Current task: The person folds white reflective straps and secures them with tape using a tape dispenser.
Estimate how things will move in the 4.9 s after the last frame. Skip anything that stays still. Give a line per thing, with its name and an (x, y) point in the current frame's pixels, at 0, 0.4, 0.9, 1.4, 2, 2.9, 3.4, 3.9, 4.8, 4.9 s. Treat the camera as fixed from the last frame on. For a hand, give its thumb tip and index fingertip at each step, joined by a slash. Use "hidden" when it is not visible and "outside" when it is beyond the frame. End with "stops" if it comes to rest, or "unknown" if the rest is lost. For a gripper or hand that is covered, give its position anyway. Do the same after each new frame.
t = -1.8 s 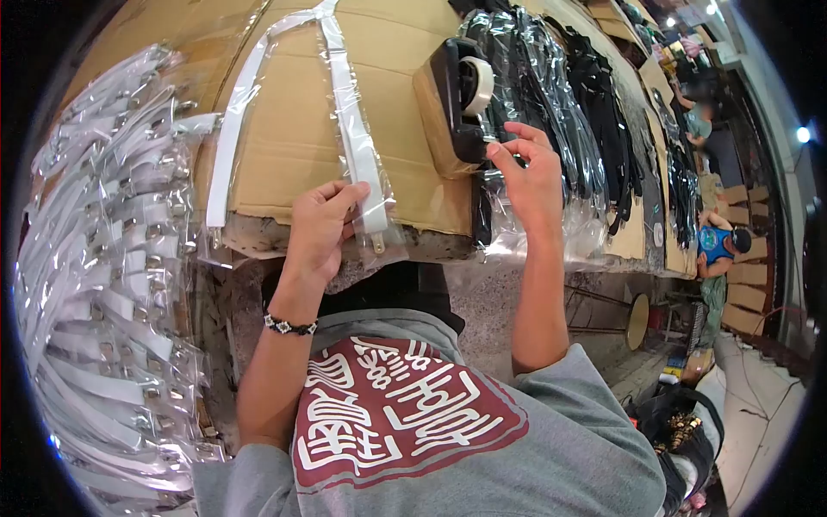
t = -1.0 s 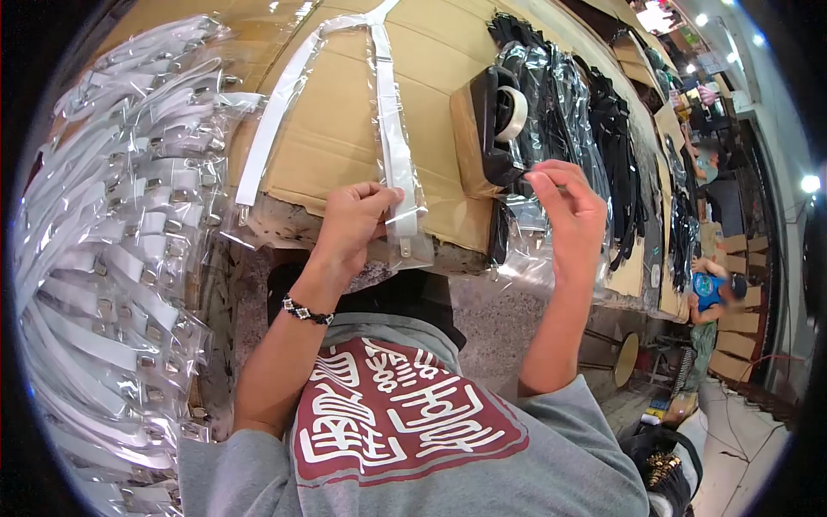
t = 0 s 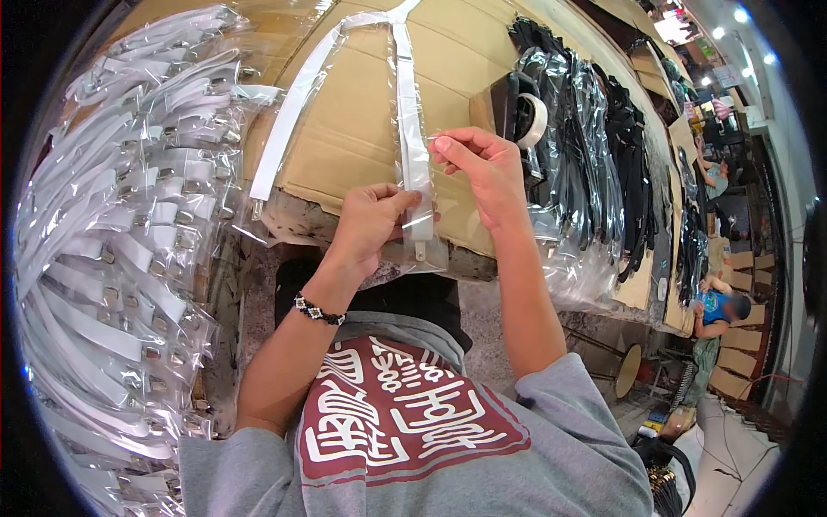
white Y-shaped suspender straps in clear sleeves: (407, 103) (409, 102) (407, 104) (407, 105) (408, 107) (408, 106) (409, 106) (410, 107) (444, 92) (446, 92)
small piece of clear tape: (432, 140) (440, 139) (427, 136) (417, 151) (413, 162) (416, 159) hidden hidden hidden hidden
right hand: (443, 141)/(436, 139) (446, 144)/(442, 134) (433, 139)/(428, 139) (422, 152)/(421, 154) (420, 163)/(418, 162) (425, 156)/(429, 143) (412, 156)/(427, 130) (410, 160)/(426, 130) (423, 173)/(438, 133) (426, 171)/(444, 131)

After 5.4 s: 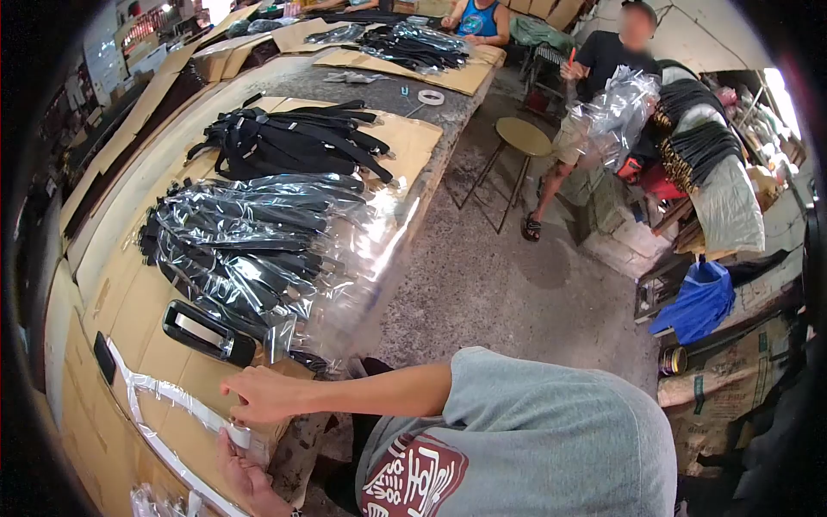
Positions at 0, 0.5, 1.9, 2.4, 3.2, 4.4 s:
white Y-shaped suspender straps in clear sleeves: (178, 397) (179, 396) (160, 476) (173, 470) (176, 464) (200, 474)
left hand: (219, 432)/(227, 423) (220, 423)/(227, 421) (226, 507)/(231, 503) (241, 493)/(248, 489) (236, 491)/(238, 485) (266, 500)/(261, 491)
right hand: (239, 412)/(229, 389) (256, 416)/(248, 401) outside/(272, 503) (299, 516)/(288, 510) outside (250, 486)/(242, 472)

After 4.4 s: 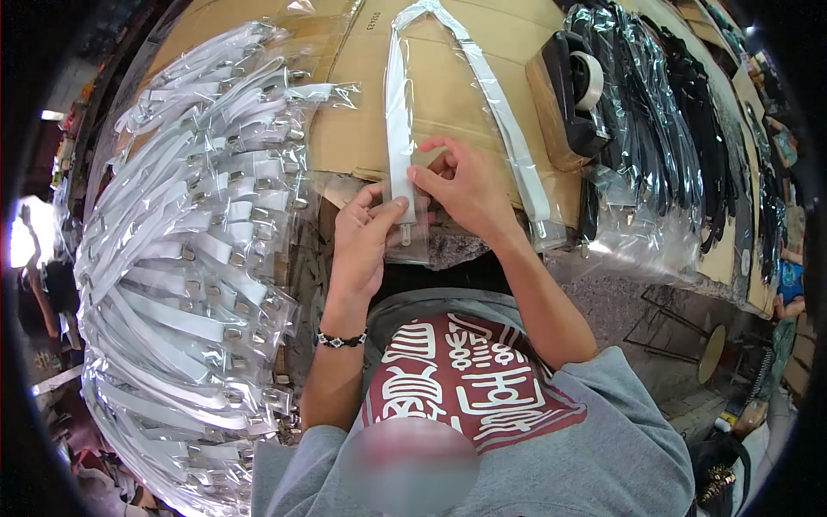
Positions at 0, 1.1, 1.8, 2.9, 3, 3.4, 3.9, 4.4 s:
white Y-shaped suspender straps in clear sleeves: (398, 97) (399, 100) (404, 97) (404, 82) (403, 83) (407, 79) stops
small piece of clear tape: hidden hidden hidden hidden hidden (596, 112) (610, 110) (606, 139)
left hand: (403, 200)/(406, 187) (407, 191)/(414, 187) (414, 178)/(422, 179) (409, 186)/(412, 185) stops
right hand: (416, 173)/(424, 157) (416, 172)/(427, 133) (438, 275)/(428, 257) (559, 202)/(549, 194) (585, 182)/(577, 179) (607, 117)/(605, 124) (620, 113)/(614, 120) (614, 147)/(605, 154)

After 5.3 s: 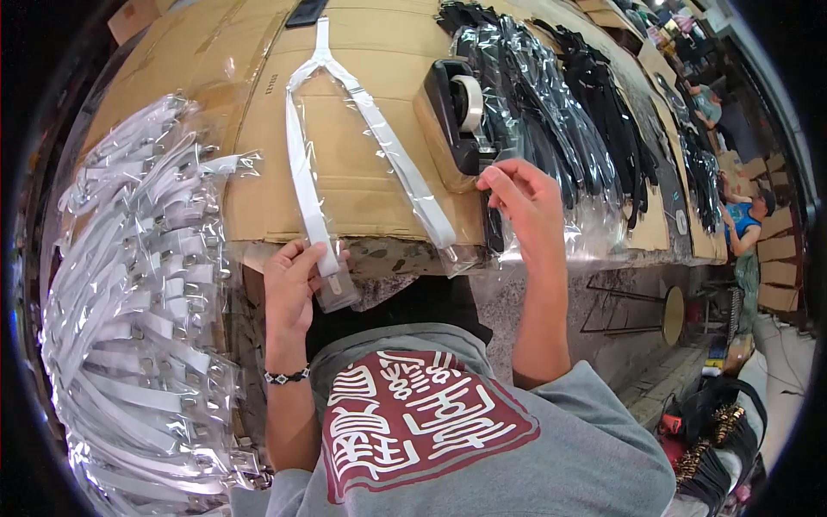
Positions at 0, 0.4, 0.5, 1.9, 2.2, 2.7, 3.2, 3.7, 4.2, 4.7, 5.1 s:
white Y-shaped suspender straps in clear sleeves: (298, 149) (295, 155) (294, 153) (329, 123) (340, 137) (372, 160) hidden hidden hidden hidden hidden
small piece of clear tape: (485, 169) (416, 185) (411, 183) hidden hidden hidden hidden hidden hidden hidden hidden
left hand: (319, 244)/(325, 242) (322, 246)/(329, 242) (327, 244)/(335, 240) (293, 235)/(295, 236) (295, 236)/(307, 224) (288, 218)/(307, 219) (320, 206)/(325, 214) (452, 134)/(443, 141) (505, 129)/(494, 133) (527, 100)/(513, 101) (542, 85)/(530, 86)
right hand: (489, 173)/(481, 173) (424, 194)/(417, 196) (418, 193)/(412, 197) (410, 297)/(405, 292) (520, 318)/(513, 313) (541, 332)/(529, 326) (577, 313)/(574, 313) (518, 258)/(513, 257) (460, 186)/(460, 186) (442, 226)/(442, 227) (455, 260)/(455, 262)

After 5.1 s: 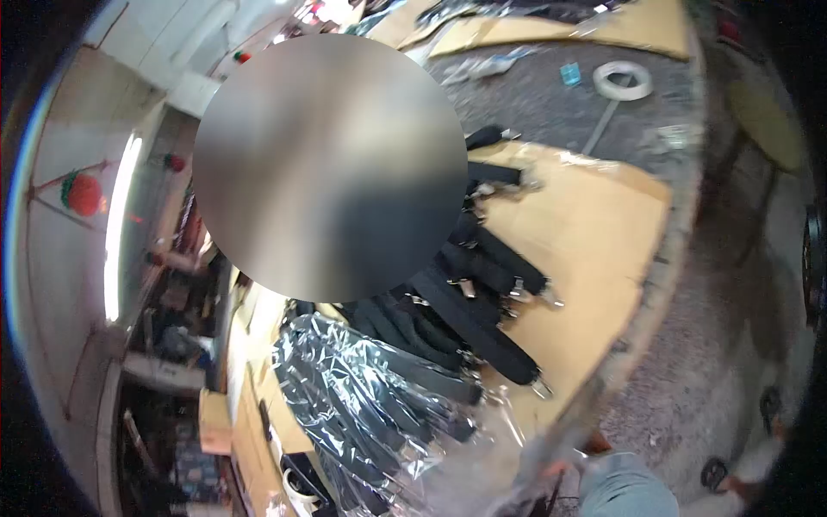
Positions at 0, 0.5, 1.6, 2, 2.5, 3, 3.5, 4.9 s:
left hand: (311, 393)/(319, 390) (341, 468)/(351, 460) outside outside outside outside outside outside
right hand: (534, 433)/(539, 430) (590, 483)/(595, 480) outside outside outside outside outside outside

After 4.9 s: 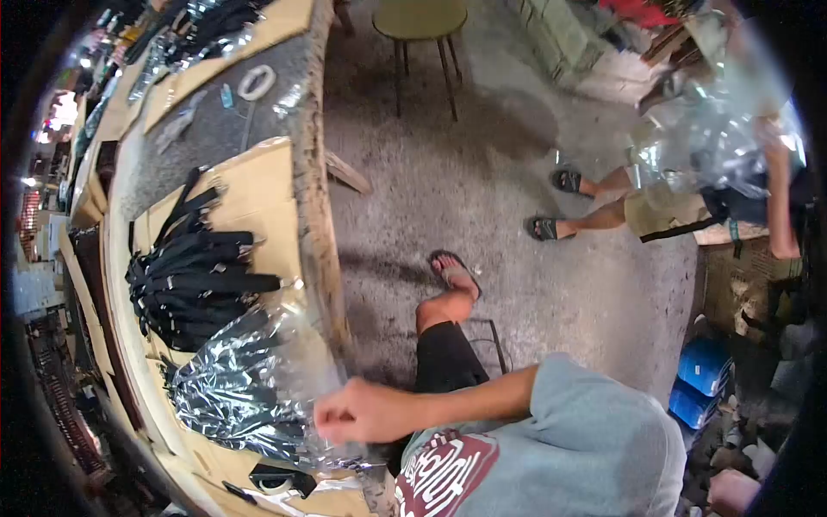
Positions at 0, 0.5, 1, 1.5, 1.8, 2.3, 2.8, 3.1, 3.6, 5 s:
open brown cardboard box: hidden (262, 266) (262, 266) (279, 267) (323, 259) (452, 192) (522, 191) (516, 193) stops
left hand: (350, 512)/outside (374, 282)/(368, 286) (226, 293)/(221, 299) (310, 268)/(310, 277) (377, 256)/(376, 260) (482, 240)/(483, 231) (523, 241)/(527, 232) (496, 264)/(494, 250) (456, 401)/(455, 386) (431, 505)/(426, 496)
right hand: (330, 436)/(333, 431) (425, 262)/(424, 265) (442, 281)/(440, 274) (420, 285)/(422, 285) (428, 281)/(431, 283) (441, 316)/(437, 312) (429, 317)/(430, 316) (417, 327)/(420, 324) (428, 355)/(431, 349) (444, 504)/(439, 503)

